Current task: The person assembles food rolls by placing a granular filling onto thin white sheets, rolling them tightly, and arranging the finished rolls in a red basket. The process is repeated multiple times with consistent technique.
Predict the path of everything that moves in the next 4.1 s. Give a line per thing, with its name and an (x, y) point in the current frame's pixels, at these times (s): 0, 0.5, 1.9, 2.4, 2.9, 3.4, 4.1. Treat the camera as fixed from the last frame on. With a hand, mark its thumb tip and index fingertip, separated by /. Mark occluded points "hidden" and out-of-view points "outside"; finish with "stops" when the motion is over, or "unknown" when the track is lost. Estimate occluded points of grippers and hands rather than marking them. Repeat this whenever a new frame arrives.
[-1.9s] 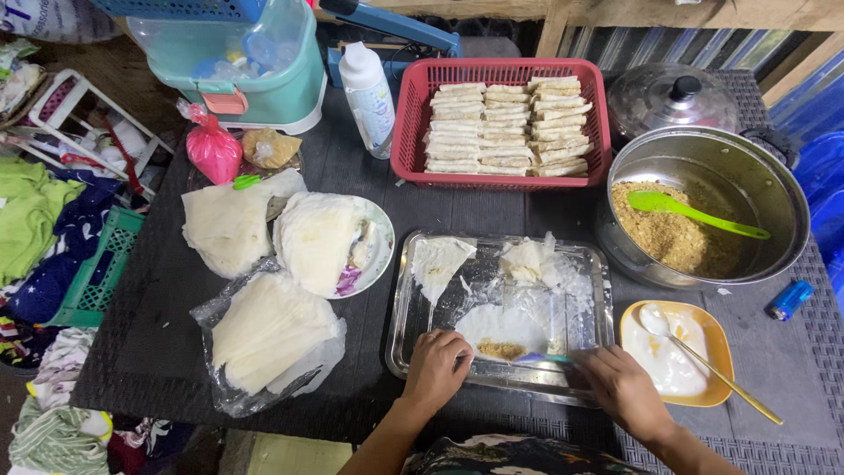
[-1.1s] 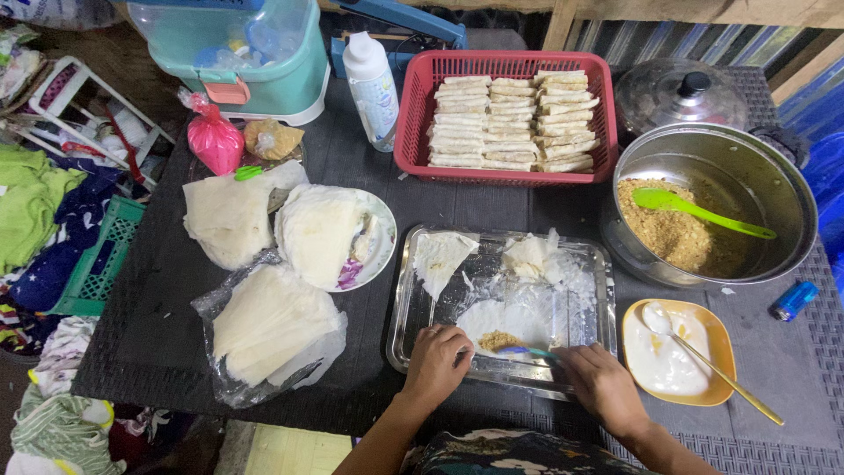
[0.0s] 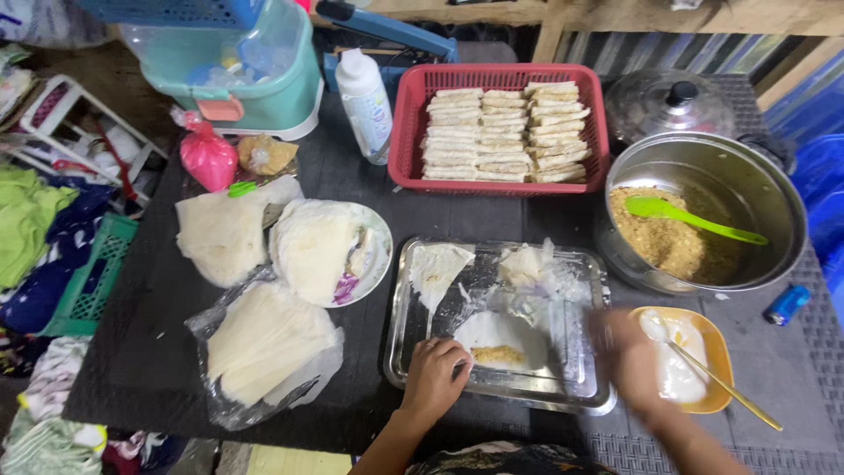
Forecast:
small blue and teal spatula: (547, 326) (674, 259) (685, 261) stops
right hand: (600, 333)/(597, 313) (688, 266)/(685, 263) (587, 274)/(589, 270) (578, 283)/(566, 281) (506, 350)/(506, 343) (513, 298)/(509, 288) (483, 353)/(484, 339)

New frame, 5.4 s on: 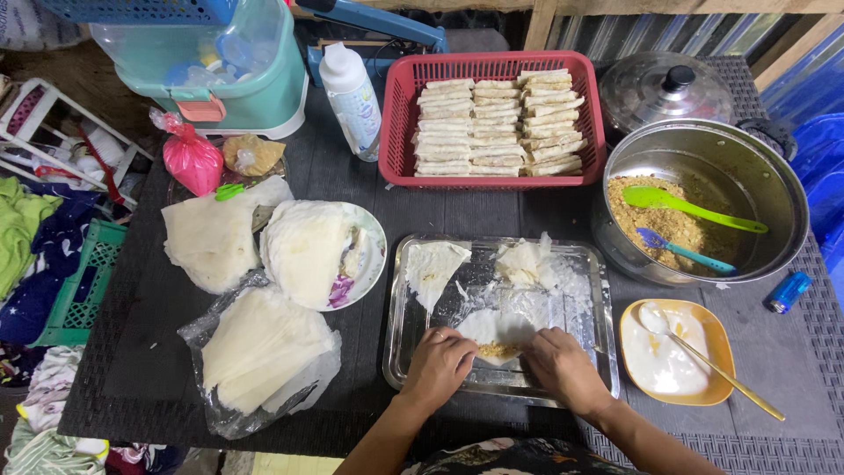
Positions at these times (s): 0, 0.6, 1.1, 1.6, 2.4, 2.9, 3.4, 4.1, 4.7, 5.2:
left hand: (474, 353)/(475, 351) (475, 336)/(483, 326) (498, 365)/(496, 338) (507, 370)/(508, 339) (485, 363)/(485, 341) (466, 348)/(455, 347) (482, 350)/(481, 337) (499, 379)/(491, 341) stops
right hand: (530, 358)/(530, 348) (520, 347)/(503, 323) (518, 365)/(507, 339) (536, 345)/(542, 329) (506, 366)/(499, 347) (503, 375)/(494, 345) (504, 377)/(495, 343) (599, 351)/(618, 318) (556, 355)/(521, 311) (527, 333)/(494, 303)

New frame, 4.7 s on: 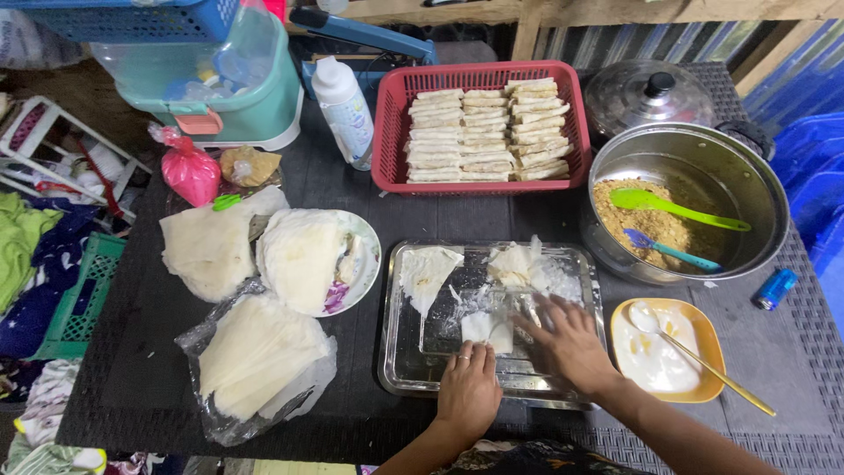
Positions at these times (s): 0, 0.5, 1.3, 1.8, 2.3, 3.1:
left hand: (495, 380)/(484, 345) (494, 378)/(485, 345) (493, 376)/(485, 347) (493, 378)/(482, 346) (485, 374)/(485, 346) (479, 353)/(478, 344)
right hand: (549, 357)/(513, 313) (519, 335)/(486, 306) (517, 338)/(458, 316) (527, 342)/(483, 300) (529, 341)/(513, 305) (504, 367)/(495, 347)

